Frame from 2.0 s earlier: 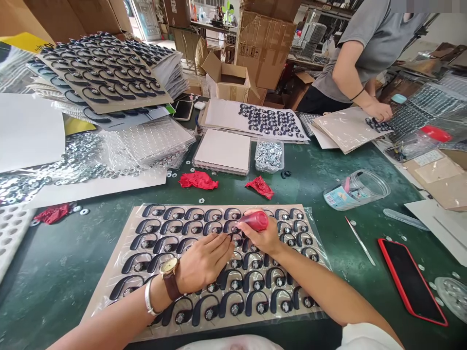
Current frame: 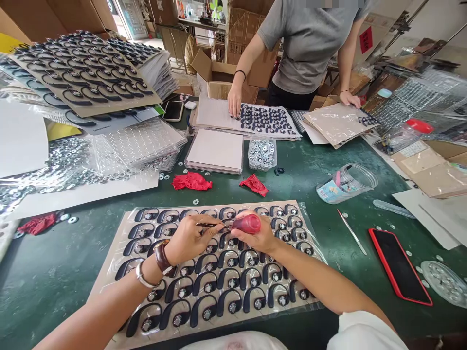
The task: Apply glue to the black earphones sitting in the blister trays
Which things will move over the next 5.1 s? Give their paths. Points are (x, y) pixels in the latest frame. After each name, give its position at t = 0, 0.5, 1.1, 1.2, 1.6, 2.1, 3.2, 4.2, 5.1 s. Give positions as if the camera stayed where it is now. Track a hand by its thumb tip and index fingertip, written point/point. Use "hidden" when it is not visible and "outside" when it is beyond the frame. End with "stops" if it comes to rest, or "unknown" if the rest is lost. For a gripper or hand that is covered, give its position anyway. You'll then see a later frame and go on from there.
red glue squeeze bottle: (247, 225) (256, 219) (252, 233) (251, 235) (250, 237) (254, 235) (255, 234) (274, 223) (256, 256)
black tweezers: (209, 225) (218, 252) (228, 255) (228, 256) (215, 288) (223, 260) (213, 269) (213, 252) (217, 327)
left hand: (220, 226)/(223, 227) (224, 247)/(231, 242) (225, 275)/(235, 264) (225, 274)/(235, 264) (222, 274)/(233, 263) (222, 274)/(234, 261) (222, 262)/(231, 258) (222, 252)/(226, 252) (224, 310)/(236, 294)
right hand: (233, 231)/(237, 222) (248, 221)/(246, 226) (239, 240)/(241, 233) (237, 243)/(241, 233) (236, 246)/(239, 234) (240, 240)/(243, 233) (241, 240)/(244, 236) (266, 227)/(261, 226) (239, 265)/(243, 253)

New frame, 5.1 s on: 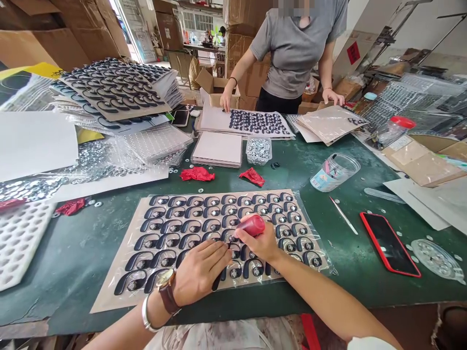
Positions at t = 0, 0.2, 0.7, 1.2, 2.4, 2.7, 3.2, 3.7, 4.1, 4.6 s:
red glue squeeze bottle: (252, 227) (250, 227) (252, 226) (252, 226) (249, 231) (256, 226) (263, 237) (253, 246) (256, 247) (257, 247)
black tweezers: (219, 277) (220, 279) (218, 276) (216, 274) (214, 233) (213, 236) (214, 295) (216, 306) stops
left hand: (225, 264)/(235, 254) (227, 265)/(236, 255) (226, 262)/(235, 254) (223, 261)/(234, 253) (225, 234)/(228, 236) (224, 237)/(227, 239) (224, 274)/(236, 265) (225, 288)/(236, 276) (224, 284)/(236, 274) (226, 284)/(238, 273)
right hand: (237, 232)/(241, 225) (235, 234)/(240, 227) (238, 231)/(242, 226) (239, 230)/(244, 228) (236, 236)/(239, 230) (241, 237)/(245, 229) (251, 241)/(251, 235) (238, 254)/(242, 243) (239, 252)/(244, 244) (242, 250)/(246, 244)

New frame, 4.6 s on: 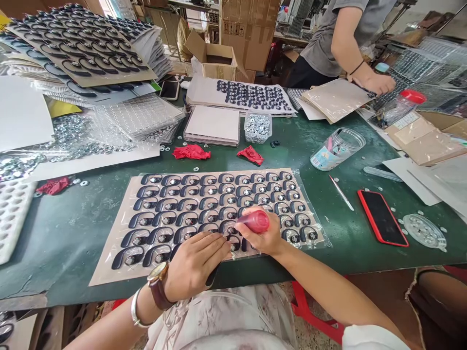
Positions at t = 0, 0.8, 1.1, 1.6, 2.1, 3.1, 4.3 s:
red glue squeeze bottle: (255, 222) (256, 222) (255, 223) (250, 230) (262, 226) (258, 240) (261, 242)
black tweezers: (213, 275) (210, 242) (212, 236) (207, 229) (208, 287) (212, 304) (208, 285)
left hand: (223, 257)/(235, 246) (222, 239)/(229, 238) (222, 235)/(227, 234) (221, 231)/(225, 231) (223, 260)/(231, 253) (227, 281)/(235, 271) (223, 271)/(233, 266)
right hand: (238, 225)/(243, 220) (240, 226)/(244, 225) (239, 228)/(244, 225) (233, 240)/(239, 224) (251, 229)/(252, 224) (240, 245)/(246, 237) (243, 246)/(247, 238)

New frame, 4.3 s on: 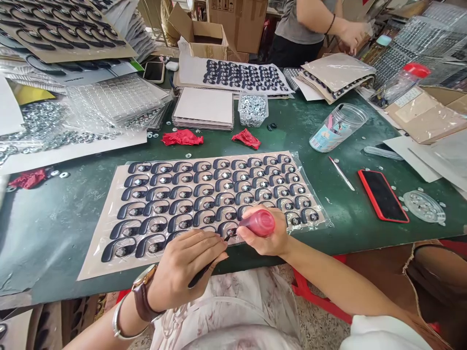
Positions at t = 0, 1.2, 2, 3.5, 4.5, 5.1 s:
red glue squeeze bottle: (259, 224) (293, 208) (284, 219) (286, 220) (276, 202) (275, 203)
black tweezers: (203, 271) (211, 284) (242, 278) (237, 231) (236, 256) (236, 254)
left hand: (219, 257)/(230, 251) (229, 259)/(239, 250) (252, 259)/(261, 248) (252, 229)/(257, 231) (248, 238)/(255, 229) (248, 236)/(255, 227)
right hand: (239, 229)/(244, 221) (275, 219)/(275, 207) (266, 228)/(270, 215) (268, 227)/(272, 218) (260, 208)/(264, 199) (258, 210)/(262, 200)

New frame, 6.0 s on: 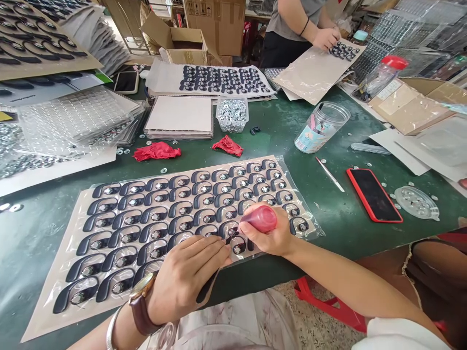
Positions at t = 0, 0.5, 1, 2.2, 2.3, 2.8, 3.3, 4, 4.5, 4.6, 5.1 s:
red glue squeeze bottle: (260, 219) (259, 221) (257, 233) (246, 203) (248, 201) (250, 200) (251, 202) (253, 200) (252, 176) (258, 175) (245, 169)
black tweezers: (208, 284) (207, 250) (205, 229) (210, 260) (209, 258) (208, 256) (206, 247) (202, 213) (208, 239) (206, 242) (220, 203)
left hand: (224, 262)/(234, 253) (220, 244)/(229, 243) (221, 230)/(225, 232) (217, 242)/(229, 232) (217, 241)/(230, 231) (217, 238)/(230, 230) (218, 233)/(229, 227) (217, 213)/(221, 215) (218, 224)/(231, 222) (218, 226)/(231, 222) (211, 221)/(226, 213)
right hand: (242, 225)/(247, 221) (240, 228)/(246, 224) (240, 248)/(244, 225) (229, 210)/(234, 202) (231, 207)/(236, 202) (233, 207)/(239, 200) (234, 209)/(239, 203) (235, 210)/(239, 200) (244, 178)/(244, 183) (253, 172)/(250, 178) (233, 173)/(234, 175)

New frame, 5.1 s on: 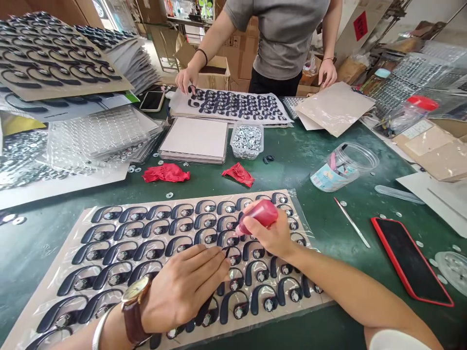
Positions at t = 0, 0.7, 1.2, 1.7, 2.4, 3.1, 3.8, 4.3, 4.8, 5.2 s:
red glue squeeze bottle: (258, 217) (251, 231) (255, 228) (256, 226) (251, 233) (280, 217) (251, 209) (248, 215) (251, 212) (253, 211)
black tweezers: (226, 254) (211, 297) (209, 297) (208, 289) (208, 236) (207, 255) (223, 230) (211, 278) (212, 274) (213, 273)
left hand: (213, 282)/(231, 268) (220, 277)/(232, 264) (220, 276)/(233, 264) (217, 271)/(232, 260) (221, 238)/(224, 242) (220, 246)/(231, 250) (214, 254)/(227, 244) (216, 260)/(229, 249) (220, 254)/(232, 245) (221, 253)/(231, 244)
right hand: (244, 221)/(245, 219) (235, 239)/(238, 228) (238, 233)/(242, 226) (239, 232)/(243, 231) (233, 244)/(237, 230) (277, 226)/(273, 225) (235, 217)/(239, 207) (231, 226)/(234, 211) (235, 217)/(239, 211) (237, 216)/(241, 212)

